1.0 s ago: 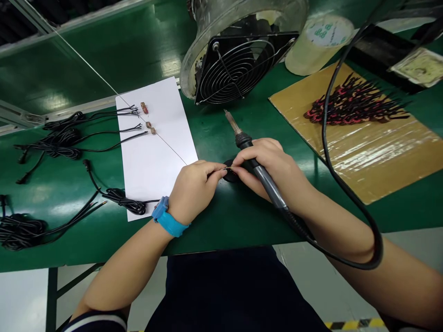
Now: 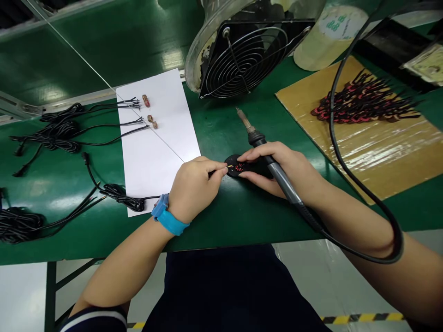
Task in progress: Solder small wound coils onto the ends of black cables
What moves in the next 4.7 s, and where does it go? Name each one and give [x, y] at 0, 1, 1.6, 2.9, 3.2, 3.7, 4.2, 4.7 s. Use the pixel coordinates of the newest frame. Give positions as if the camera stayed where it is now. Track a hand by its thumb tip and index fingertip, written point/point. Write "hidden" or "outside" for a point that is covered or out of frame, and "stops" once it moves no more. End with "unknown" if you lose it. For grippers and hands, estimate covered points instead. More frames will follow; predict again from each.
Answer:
soldering iron: [273, 166] [268, 166] [280, 164] [289, 176] [316, 220] [312, 225] stops
thin silver solder wire: [121, 98] [125, 93] [125, 97] [118, 100] [123, 105] [129, 106] stops
left hand: [225, 170]/[231, 168] [230, 168]/[237, 164] [231, 163]/[230, 174] [229, 163]/[230, 173] [232, 165]/[232, 176] [233, 166]/[236, 177] stops
right hand: [245, 174]/[248, 162] [242, 164]/[245, 162] [253, 170]/[251, 160] [252, 174]/[255, 162] [279, 206]/[297, 182] [273, 209]/[284, 192] [272, 209]/[282, 192] [274, 210]/[286, 193]

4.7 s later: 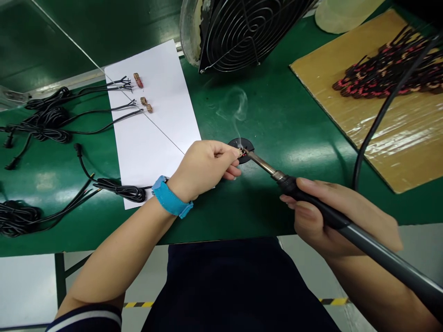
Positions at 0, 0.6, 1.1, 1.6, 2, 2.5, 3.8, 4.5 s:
soldering iron: [334, 219] [343, 214] [283, 176] [284, 169] [286, 169] [284, 163] [277, 154] [277, 155]
bundled black cable: [123, 190] [122, 190] [117, 192] stops
thin silver solder wire: [112, 80] [112, 82] [93, 66] [92, 74] [111, 45] [99, 51] [90, 58] [94, 60]
left hand: [238, 153]/[241, 166] [239, 152]/[240, 165] [235, 152]/[235, 156] [223, 163]/[229, 154] [220, 154]/[227, 147] [230, 157]/[234, 158] [231, 150]/[236, 161] [228, 149]/[232, 160]
right hand: [284, 201]/[303, 180] [293, 197]/[325, 174] [256, 161]/[246, 156] [246, 163]/[251, 154] [244, 164]/[254, 154] [241, 164]/[257, 146] [243, 158]/[254, 143] [248, 156]/[249, 148]

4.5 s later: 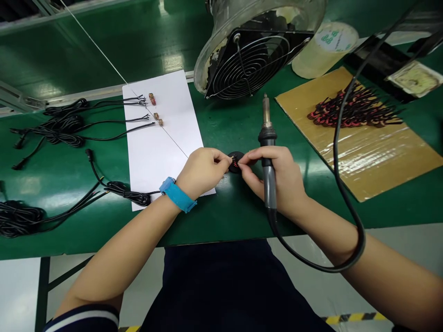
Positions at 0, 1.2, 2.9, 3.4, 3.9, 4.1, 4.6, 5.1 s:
soldering iron: [268, 166] [306, 206] hidden [262, 170] [260, 164] [275, 163] [302, 158] [305, 160]
small red wound coil: [235, 164] hidden hidden [235, 163] [237, 162] [243, 164] [264, 163] [264, 162]
thin silver solder wire: [127, 85] [133, 93] [135, 96] [124, 84] [126, 82] [122, 81] [119, 80] [122, 80]
left hand: [229, 160]/[231, 169] [235, 163]/[237, 173] [237, 164]/[239, 173] [233, 164]/[235, 170] [231, 159]/[227, 166] [231, 163]/[229, 169] [237, 165]/[233, 170] [236, 166]/[235, 172]
right hand: [245, 166]/[246, 160] [275, 197]/[292, 171] unknown

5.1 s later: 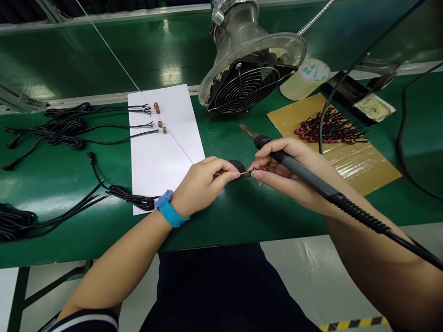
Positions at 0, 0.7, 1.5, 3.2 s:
soldering iron: [298, 169] [297, 170] [292, 175] hidden
bundled black cable: [132, 197] [133, 197] [134, 198] [5, 154]
left hand: [237, 173]/[236, 178] [238, 173]/[237, 179] [238, 175]/[238, 179] outside/[7, 150]
right hand: [254, 174]/[260, 159] [253, 171]/[258, 157] [244, 174]/[251, 157] unknown

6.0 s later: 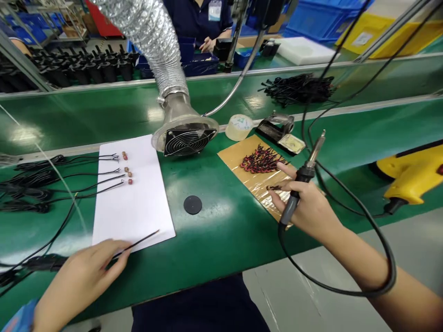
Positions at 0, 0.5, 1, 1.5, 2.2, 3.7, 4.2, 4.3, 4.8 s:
soldering iron: [299, 186] [205, 199] [216, 200] [217, 197] [219, 198] [216, 198] [221, 201] stops
bundled black cable: [47, 263] [54, 260] [64, 260] [71, 256] [74, 253] [70, 255] stops
small red wound coil: [271, 188] [193, 204] stops
thin silver solder wire: [59, 175] [59, 175] [95, 158] [104, 154] [112, 154] [107, 154] [105, 158] stops
left hand: [128, 250]/[134, 246] [152, 231]/[148, 218] [178, 224]/[175, 221] [179, 209]/[179, 213] [183, 204]/[187, 201] [187, 208]/[188, 198] [197, 198]/[185, 214] [197, 200]/[185, 214] [195, 203]/[191, 211]
right hand: [273, 191]/[281, 192] [201, 209]/[195, 211] [201, 211]/[205, 210] [202, 207]/[204, 207] [200, 208]/[206, 202] [200, 209]/[204, 201] [206, 208]/[210, 203] [205, 208]/[209, 202] [204, 210]/[206, 210]

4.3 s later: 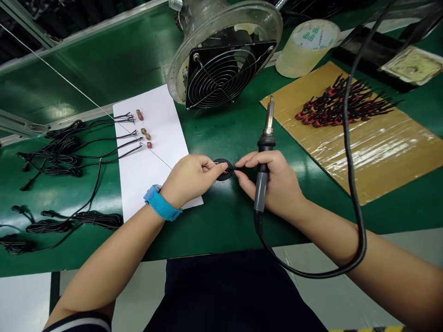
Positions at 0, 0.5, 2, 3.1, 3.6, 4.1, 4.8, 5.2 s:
soldering iron: [264, 164] [265, 167] [262, 167] [256, 170] [251, 171] [270, 163] [251, 171] [248, 175]
bundled black cable: [99, 219] [99, 219] [97, 221] hidden [107, 215] [107, 215] [117, 198] [120, 194]
small red wound coil: [228, 170] [226, 170] [221, 172] [223, 172] [221, 172] [222, 172] [212, 173] [213, 179]
thin silver solder wire: [104, 110] [105, 113] [104, 106] [99, 100] [97, 102] [95, 104] [90, 109] [87, 104]
left hand: [229, 165]/[213, 181] [226, 169]/[219, 178] [204, 180]/[200, 174] [155, 167]/[146, 170] unknown
right hand: [239, 175]/[248, 167] [238, 176]/[243, 177] [235, 177]/[241, 170] [236, 179]/[230, 182] [235, 176]/[228, 183] [241, 175]/[249, 166] [220, 176]/[231, 167] [219, 183]/[232, 174]

